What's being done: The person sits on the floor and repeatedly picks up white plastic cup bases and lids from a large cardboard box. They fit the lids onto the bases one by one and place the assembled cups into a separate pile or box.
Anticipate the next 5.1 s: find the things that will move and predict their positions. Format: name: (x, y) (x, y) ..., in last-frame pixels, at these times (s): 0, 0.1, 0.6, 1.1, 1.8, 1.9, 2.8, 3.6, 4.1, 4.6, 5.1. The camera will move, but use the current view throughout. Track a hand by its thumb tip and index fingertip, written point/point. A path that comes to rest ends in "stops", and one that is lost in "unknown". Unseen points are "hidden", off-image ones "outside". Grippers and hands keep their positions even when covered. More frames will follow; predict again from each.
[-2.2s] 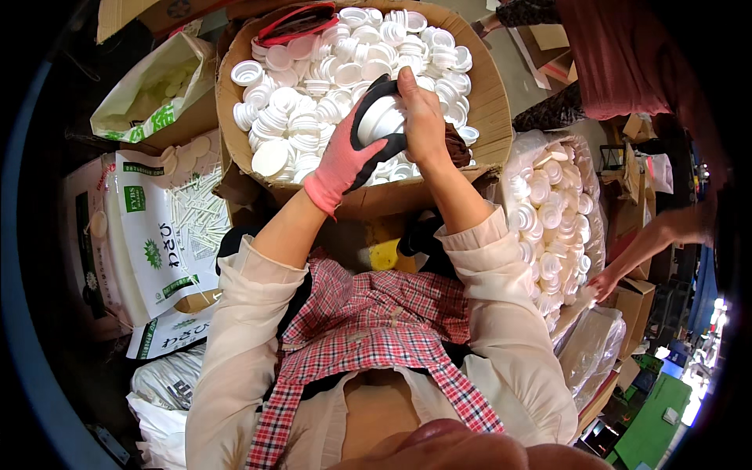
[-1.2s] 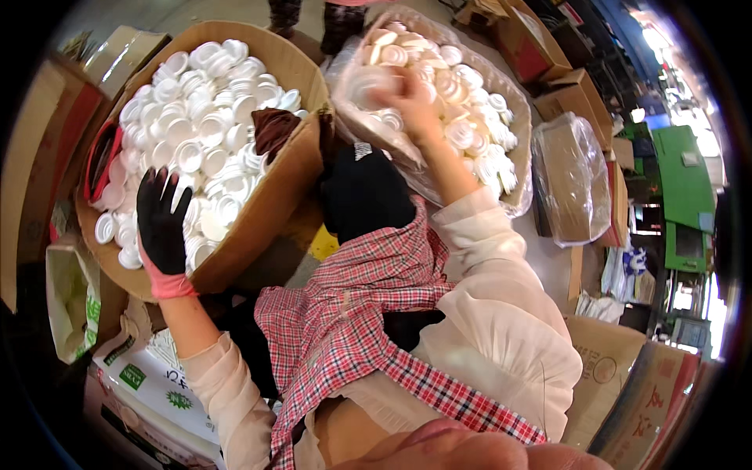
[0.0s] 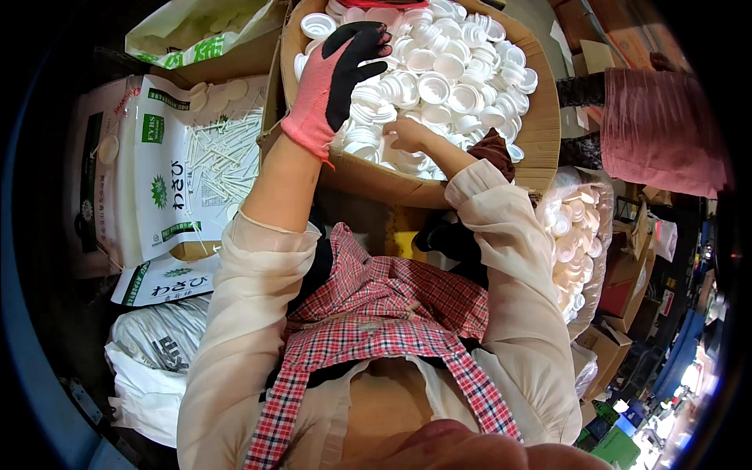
white plastic cup base: hidden hidden (397, 58) (414, 53) (419, 76) (430, 92) (428, 89) (438, 99) (439, 99) (456, 115) (466, 98)
white plastic lid: hidden hidden hidden hidden hidden hidden (491, 111) (466, 106) (465, 107) (473, 121) (471, 104)
left hand: (365, 41)/(381, 33) (366, 38)/(382, 34) (328, 28)/(393, 25) (414, 60)/(417, 27) (398, 43)/(425, 64) (416, 63)/(427, 72) (398, 43)/(459, 60) (460, 122)/(466, 67) (463, 120)/(469, 62) (479, 136)/(484, 75) (467, 123)/(458, 87)
right hand: (395, 146)/(387, 135) (404, 142)/(401, 130) (424, 141)/(434, 116) (416, 160)/(424, 142) (471, 113)/(474, 99) (458, 126)/(456, 108) (506, 120)/(494, 76) (453, 135)/(474, 86) (451, 135)/(472, 86) (521, 81)/(466, 84) (520, 80)/(480, 76)

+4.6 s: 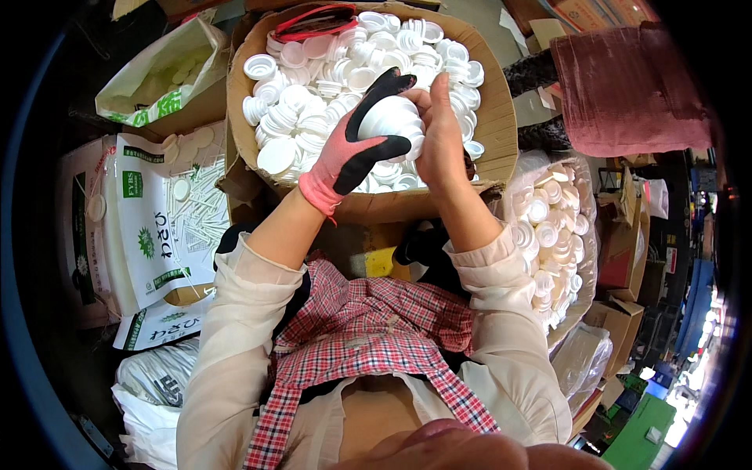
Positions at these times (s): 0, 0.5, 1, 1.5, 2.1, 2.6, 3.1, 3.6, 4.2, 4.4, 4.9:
white plastic cup base: (385, 127) (399, 107) (393, 106) (416, 154) (411, 144) (432, 135) (563, 279) hidden hidden hidden hidden
white plastic lid: (403, 128) (404, 112) hidden hidden hidden (439, 136) (566, 283) hidden hidden hidden hidden
dark brown cloth: (469, 167) (469, 167) (444, 156) (430, 135) (437, 149) stops
white plastic cup base: hidden hidden hidden hidden hidden hidden hidden hidden (302, 112) (273, 90) (305, 74)
left hand: (405, 142)/(404, 81) (400, 131)/(388, 99) (396, 121)/(393, 98) (424, 170)/(418, 143) (421, 168)/(412, 140) (421, 145)/(423, 113) (368, 114)/(375, 105) (261, 61)/(272, 56) (301, 126)/(290, 93) (271, 84)/(273, 73) (331, 101)/(311, 56)
right hand: (445, 76)/(395, 94) (450, 76)/(413, 82) (458, 161)/(462, 151) (433, 152)/(423, 141) (425, 140)/(432, 127) (431, 165)/(443, 114) (559, 274)/(561, 281) (449, 159)/(447, 147) (319, 129)/(311, 117) (324, 145)/(323, 119) (388, 148)/(384, 141)

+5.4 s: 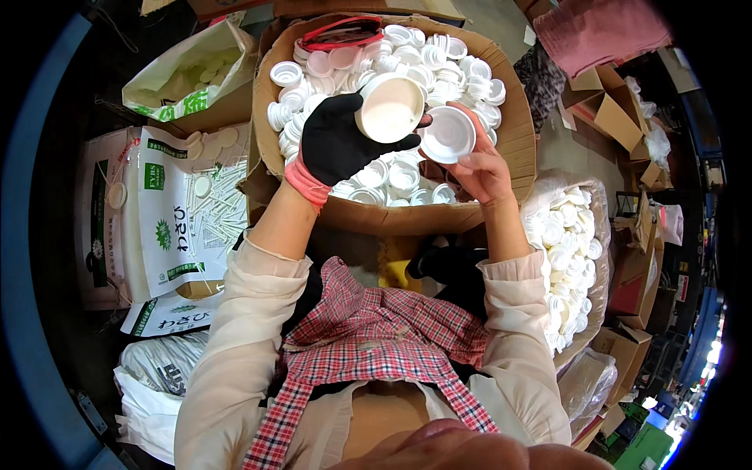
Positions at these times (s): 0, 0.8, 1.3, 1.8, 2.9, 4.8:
white plastic cup base: (390, 108) (381, 112) (365, 116) (389, 136) (412, 142) hidden
white plastic lid: (447, 134) (410, 170) (442, 128) (411, 139) (428, 147) hidden
left hand: (406, 142)/(396, 98) (378, 103)/(393, 74) (318, 77)/(393, 83) (384, 112)/(416, 101) (430, 166)/(434, 109) (149, 147)/(155, 140)
right hand: (463, 155)/(449, 105) (418, 211)/(401, 154) (469, 142)/(463, 99) (407, 169)/(422, 123) (451, 119)/(429, 111) (339, 225)/(317, 189)

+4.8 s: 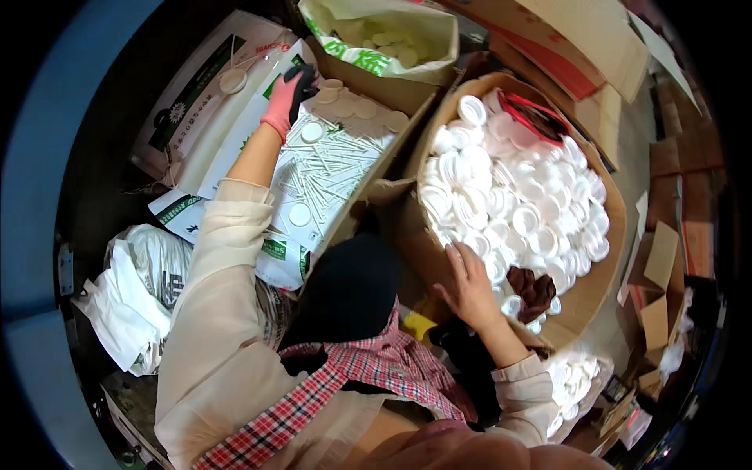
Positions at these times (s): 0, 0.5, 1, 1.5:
bunch of round white liner discs: (341, 106) (331, 110) (334, 111) (374, 101)
left hand: (308, 68)/(315, 65) (352, 121)/(357, 99) (343, 121)/(346, 101) (371, 117)/(360, 87)

